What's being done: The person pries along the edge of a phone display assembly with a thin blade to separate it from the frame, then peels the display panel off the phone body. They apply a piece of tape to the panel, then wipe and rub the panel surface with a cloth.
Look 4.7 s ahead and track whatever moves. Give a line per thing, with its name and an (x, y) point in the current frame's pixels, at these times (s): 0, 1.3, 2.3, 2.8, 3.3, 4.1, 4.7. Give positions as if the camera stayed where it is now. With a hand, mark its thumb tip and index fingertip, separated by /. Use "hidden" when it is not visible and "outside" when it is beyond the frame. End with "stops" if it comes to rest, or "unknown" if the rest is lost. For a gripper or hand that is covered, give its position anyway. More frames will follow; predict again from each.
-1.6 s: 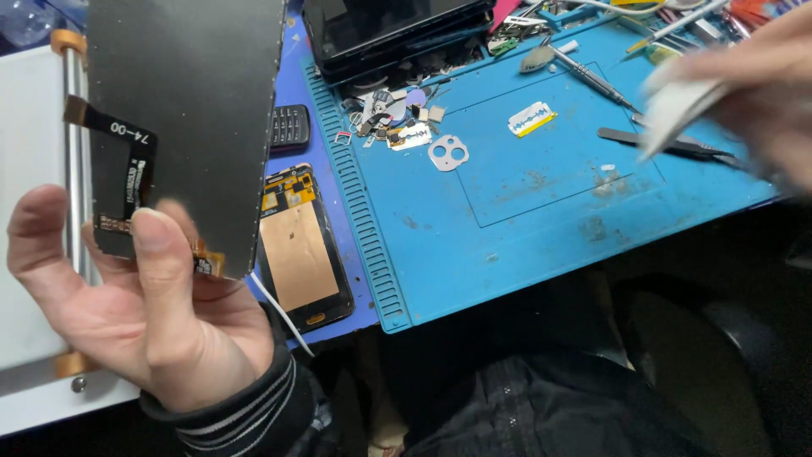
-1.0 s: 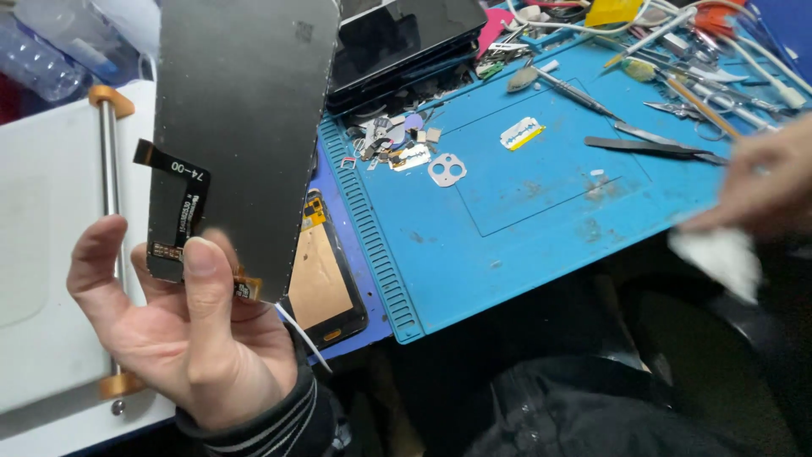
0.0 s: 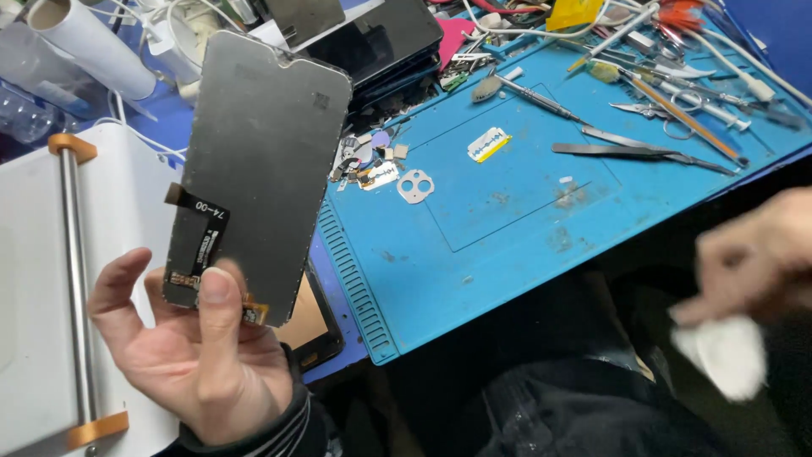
phone display panel with flex cable: (258, 178) (495, 270) (511, 304) (551, 300) (506, 298) (488, 330) (493, 335)
left hand: (221, 278)/(135, 251) (436, 251)/(415, 213) (483, 276)/(438, 190) (487, 266)/(475, 238) (473, 281)/(455, 258) (463, 282)/(455, 257) (449, 269)/(452, 245)
right hand: (719, 324)/(719, 313) (593, 202)/(558, 166) unknown

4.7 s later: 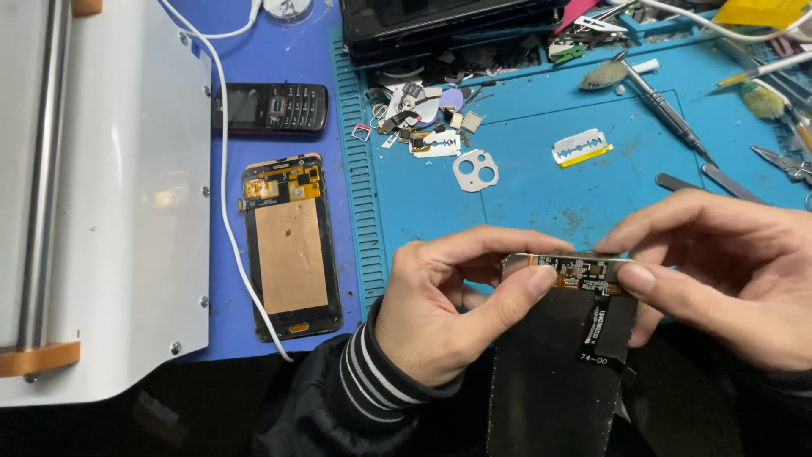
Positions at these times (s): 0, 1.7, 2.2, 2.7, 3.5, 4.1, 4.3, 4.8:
phone display panel with flex cable: (558, 371) (552, 358) (632, 299) (584, 168) (570, 194) (556, 193) (559, 194) (506, 261)
left hand: (543, 287)/(555, 257) (516, 272)/(527, 229) (654, 426)/(629, 447) (499, 281)/(483, 203) (553, 247)/(562, 203) (534, 245)/(531, 186) (535, 247)/(527, 182) (499, 227)/(499, 189)

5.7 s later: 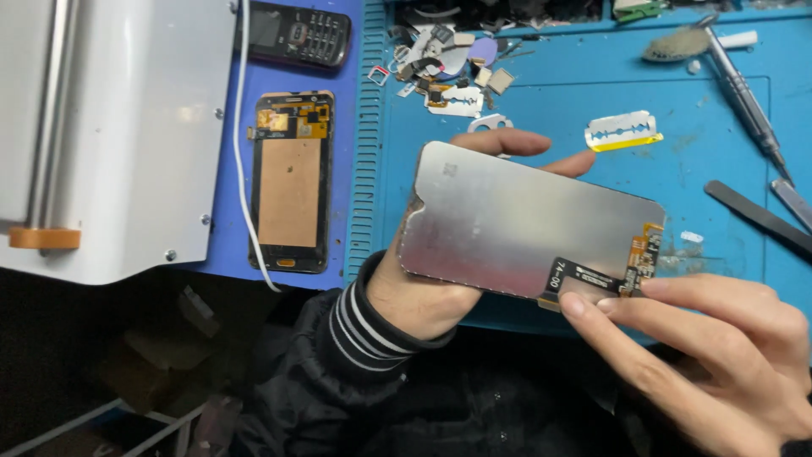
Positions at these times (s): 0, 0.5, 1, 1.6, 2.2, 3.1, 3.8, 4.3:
phone display panel with flex cable: (530, 228) (541, 229) (544, 232) (539, 240) (541, 242) (550, 241) (522, 241) (529, 225)
left hand: (524, 262)/(529, 141) (509, 279)/(541, 162) (536, 285)/(545, 185) (519, 288)/(556, 189) (526, 282)/(552, 167) (527, 301)/(550, 186) (553, 275)/(560, 153) (455, 159)/(408, 44)
right hand: (586, 327)/(565, 315) (616, 356)/(576, 308) (606, 343)/(570, 323) (594, 322)/(589, 319) (586, 315)/(603, 310) (596, 325)/(613, 322) (575, 308)/(586, 303) (605, 293)/(627, 291)

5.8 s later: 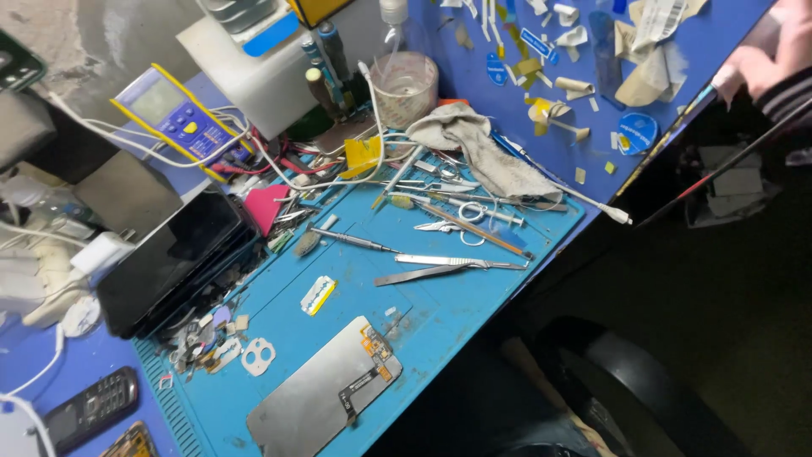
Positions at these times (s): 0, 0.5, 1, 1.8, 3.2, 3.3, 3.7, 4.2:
masking tape roll: hidden hidden (568, 242) (219, 454) (229, 456) (230, 456) (244, 449) (288, 385)

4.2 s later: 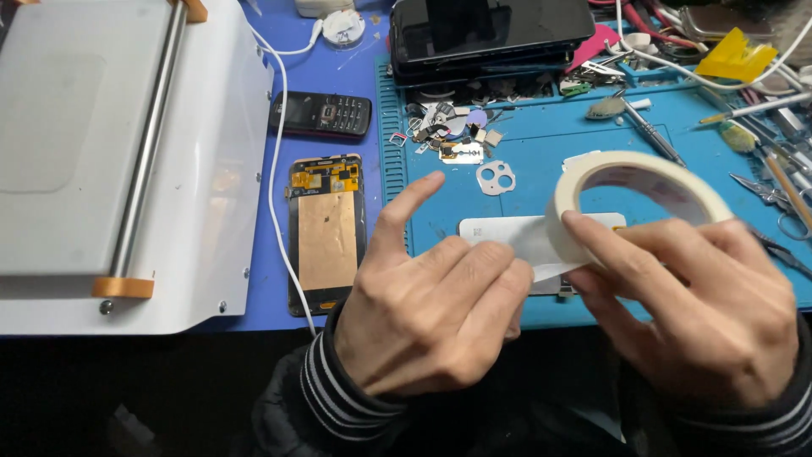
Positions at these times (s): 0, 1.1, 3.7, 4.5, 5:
small piece of masking tape: (539, 254) (530, 275) (570, 293) (656, 293) (508, 271)
left hand: (522, 260)/(521, 265) (553, 278)/(544, 271) (580, 365)/(572, 284) (435, 249)/(433, 167) (480, 322)/(492, 289)
right hand: (583, 270)/(580, 217) (572, 285)/(557, 242) unknown

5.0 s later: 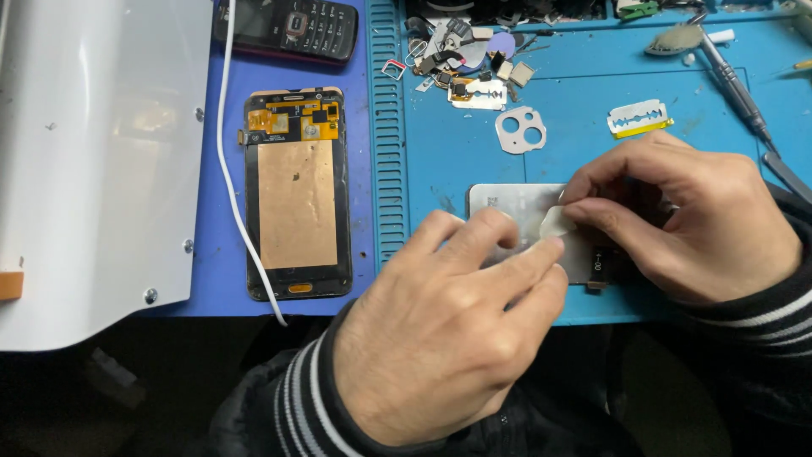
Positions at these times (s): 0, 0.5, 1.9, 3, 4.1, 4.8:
left hand: (530, 313)/(553, 270) (565, 294)/(571, 252) (553, 309)/(526, 206) (527, 287)/(509, 204) stops
right hand: (586, 214)/(585, 198) (579, 205)/(619, 150) outside (573, 203)/(595, 181) (583, 203)/(608, 179) (580, 202)/(602, 181)

